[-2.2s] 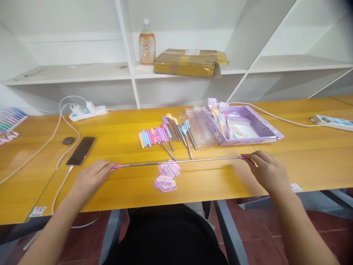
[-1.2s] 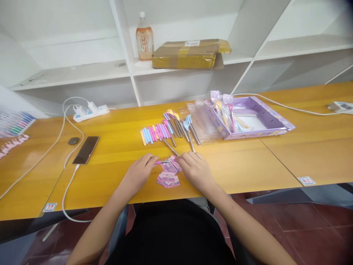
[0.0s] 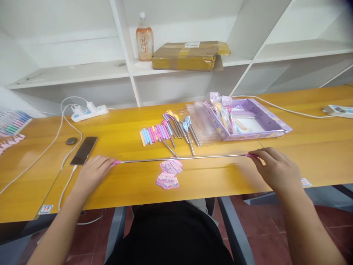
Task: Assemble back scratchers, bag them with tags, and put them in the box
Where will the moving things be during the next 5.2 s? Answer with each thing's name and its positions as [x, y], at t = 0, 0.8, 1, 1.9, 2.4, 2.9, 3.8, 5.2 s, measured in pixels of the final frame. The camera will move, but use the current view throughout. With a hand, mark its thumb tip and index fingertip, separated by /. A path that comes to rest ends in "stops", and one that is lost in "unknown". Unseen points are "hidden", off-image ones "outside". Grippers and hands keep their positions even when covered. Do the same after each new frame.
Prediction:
pink telescopic back scratcher: [183, 158] [164, 167] [161, 170] [176, 161] [182, 164] [169, 152] [158, 141] [160, 142]
clear plastic bag: hidden hidden hidden hidden hidden hidden [206, 123] [129, 156]
left hand: [114, 165]/[115, 162] [153, 170]/[155, 167] [152, 173]/[153, 171] [108, 172]/[105, 173] [114, 171]/[113, 170] [152, 158]/[156, 157] [152, 148]/[153, 148] [157, 153]/[160, 151]
right hand: [249, 155]/[252, 155] [179, 164]/[181, 168] [175, 167]/[175, 171] [246, 154]/[248, 156] [248, 160]/[249, 160] [193, 147]/[190, 150] [206, 127]/[209, 127] [160, 158]/[155, 153]

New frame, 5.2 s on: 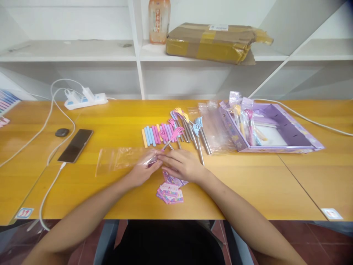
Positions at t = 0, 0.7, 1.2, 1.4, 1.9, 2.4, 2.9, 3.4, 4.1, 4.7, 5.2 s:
pink telescopic back scratcher: [165, 146] [177, 143] [171, 150] [171, 150] [172, 149] [171, 152] [155, 141] [152, 145] [141, 145] [144, 145] [145, 148]
clear plastic bag: [127, 160] [120, 140] [118, 141] [120, 143] [129, 144] [134, 145] [123, 140] [131, 142] [141, 145] stops
left hand: [161, 160]/[165, 157] [163, 162]/[162, 167] [135, 138]/[135, 142] [132, 136]/[131, 142] [141, 139]/[141, 141] [151, 145]/[149, 144] [137, 136]/[137, 138] [146, 143]/[147, 144] [156, 153]/[158, 158] [160, 157]/[163, 166] [166, 167]/[166, 165]
right hand: [164, 166]/[159, 160] [172, 147]/[171, 149] [173, 154]/[171, 152] [173, 154]/[170, 151] [174, 152]/[177, 155] [172, 154]/[175, 157] [176, 149]/[173, 146] [174, 151]/[177, 150] [164, 179]/[163, 154] [165, 163]/[166, 162] [165, 165]/[165, 156]

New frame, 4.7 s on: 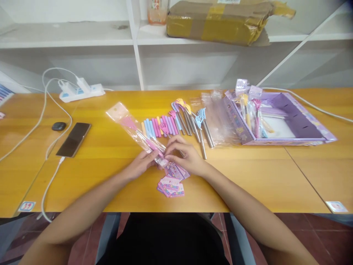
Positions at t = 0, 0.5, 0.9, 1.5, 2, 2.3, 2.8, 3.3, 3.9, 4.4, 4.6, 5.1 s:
pink telescopic back scratcher: [143, 138] [144, 141] [148, 142] [148, 140] [147, 163] [155, 174] [169, 195] [167, 206] stops
clear plastic bag: [139, 135] [139, 136] [142, 136] [142, 132] [142, 156] [151, 169] [168, 193] [167, 203] [169, 201] stops
pink printed tag: hidden hidden hidden hidden [172, 178] [173, 173] [172, 162] [168, 163] [172, 152] [169, 154] [168, 156] [167, 157]
left hand: [160, 151]/[163, 160] [167, 161]/[166, 159] [167, 164]/[163, 160] [165, 160]/[164, 160] [138, 133]/[138, 132] unknown
right hand: [165, 157]/[166, 156] [165, 159]/[166, 150] [164, 160]/[170, 159] [163, 158]/[168, 159] [161, 181]/[164, 180] [168, 186]/[169, 172] [168, 163]/[171, 162] [166, 164]/[173, 160] [170, 152]/[177, 150] [168, 155]/[172, 152] [169, 156]/[169, 152] [170, 156]/[166, 153]

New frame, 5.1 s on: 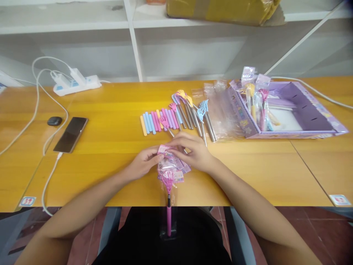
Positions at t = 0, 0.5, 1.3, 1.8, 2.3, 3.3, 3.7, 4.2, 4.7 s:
pink telescopic back scratcher: [169, 202] [169, 203] [168, 205] [169, 206] [169, 206] [168, 205] [171, 191] [198, 119] [258, 110]
clear plastic bag: [168, 196] [168, 196] [168, 201] [168, 202] [169, 202] [168, 201] [170, 188] [196, 114] [257, 105]
pink printed tag: [166, 152] [167, 153] [167, 157] [167, 160] [168, 160] [167, 161] [161, 148] [189, 73] [251, 76]
left hand: [166, 156]/[168, 160] [164, 152]/[166, 155] [165, 153]/[166, 152] [166, 155]/[166, 156] [167, 158]/[169, 159] [170, 165]/[163, 167] [165, 161]/[164, 151] [147, 135]/[148, 134] [157, 146]/[153, 144]
right hand: [170, 151]/[166, 147] [168, 152]/[166, 147] [167, 152]/[167, 151] [167, 153]/[169, 153] [168, 152]/[170, 152] [169, 166]/[171, 160] [171, 166]/[171, 161] [197, 118]/[198, 124] [259, 102]/[265, 102]

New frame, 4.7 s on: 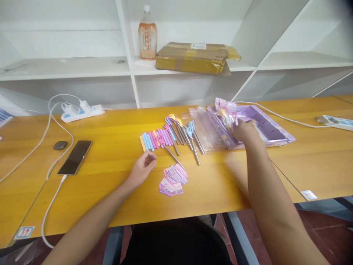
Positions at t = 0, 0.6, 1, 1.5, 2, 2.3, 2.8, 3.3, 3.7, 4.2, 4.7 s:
yellow handle grip: [143, 144] [143, 144] [142, 142] [138, 148] [145, 143] [159, 154] [161, 156] [161, 158] [163, 159] [164, 161] [166, 164]
telescopic rod with yellow claw: hidden hidden hidden [185, 130] [203, 132] [195, 140] [193, 143] [194, 144] [191, 149] [188, 147] [185, 153]
left hand: [158, 161]/[154, 159] [140, 149]/[144, 147] [144, 150]/[146, 148] [138, 153]/[137, 148] [142, 147]/[144, 148] [154, 156]/[155, 156] [155, 158]/[157, 158] [155, 160]/[157, 160] [157, 162]/[159, 162] [160, 164]/[162, 164] [161, 166]/[163, 166]
right hand: [232, 121]/[236, 121] [202, 131]/[201, 131] [192, 136]/[194, 137] [187, 138]/[191, 141] [192, 131]/[191, 135] [184, 144]/[185, 146] [180, 148]/[181, 148] [179, 151]/[179, 150] [173, 157]/[173, 155] [197, 134]/[182, 143] [191, 143]/[174, 155]

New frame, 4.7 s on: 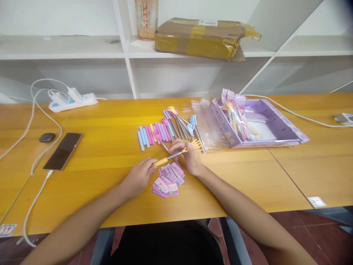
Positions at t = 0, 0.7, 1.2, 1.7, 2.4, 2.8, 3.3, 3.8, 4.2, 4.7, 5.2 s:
yellow handle grip: [161, 163] [160, 158] [131, 166] [97, 175] [98, 182] [101, 189] [152, 187] [148, 187] [104, 171] [98, 181] [113, 181]
telescopic rod with yellow claw: [183, 152] [180, 148] [172, 189] [177, 167] [179, 176] [183, 179] [170, 184] [168, 185] [170, 167] [181, 175] [179, 175]
left hand: [155, 165]/[158, 165] [156, 162]/[158, 161] [157, 190]/[158, 187] [108, 181]/[109, 176] [100, 186]/[104, 180] [99, 193]/[104, 187] [149, 191]/[154, 186] [149, 191]/[148, 187] [101, 179]/[109, 172] [94, 185]/[98, 179] [113, 186]/[117, 180]
right hand: [190, 142]/[170, 154] [184, 139]/[174, 145] [185, 193]/[178, 194] [243, 165]/[235, 165] [250, 172]/[248, 172] [257, 172]/[252, 170] [186, 183]/[184, 186] [181, 183]/[179, 187] [228, 168]/[223, 169] [251, 171]/[249, 169] [233, 170]/[230, 169]

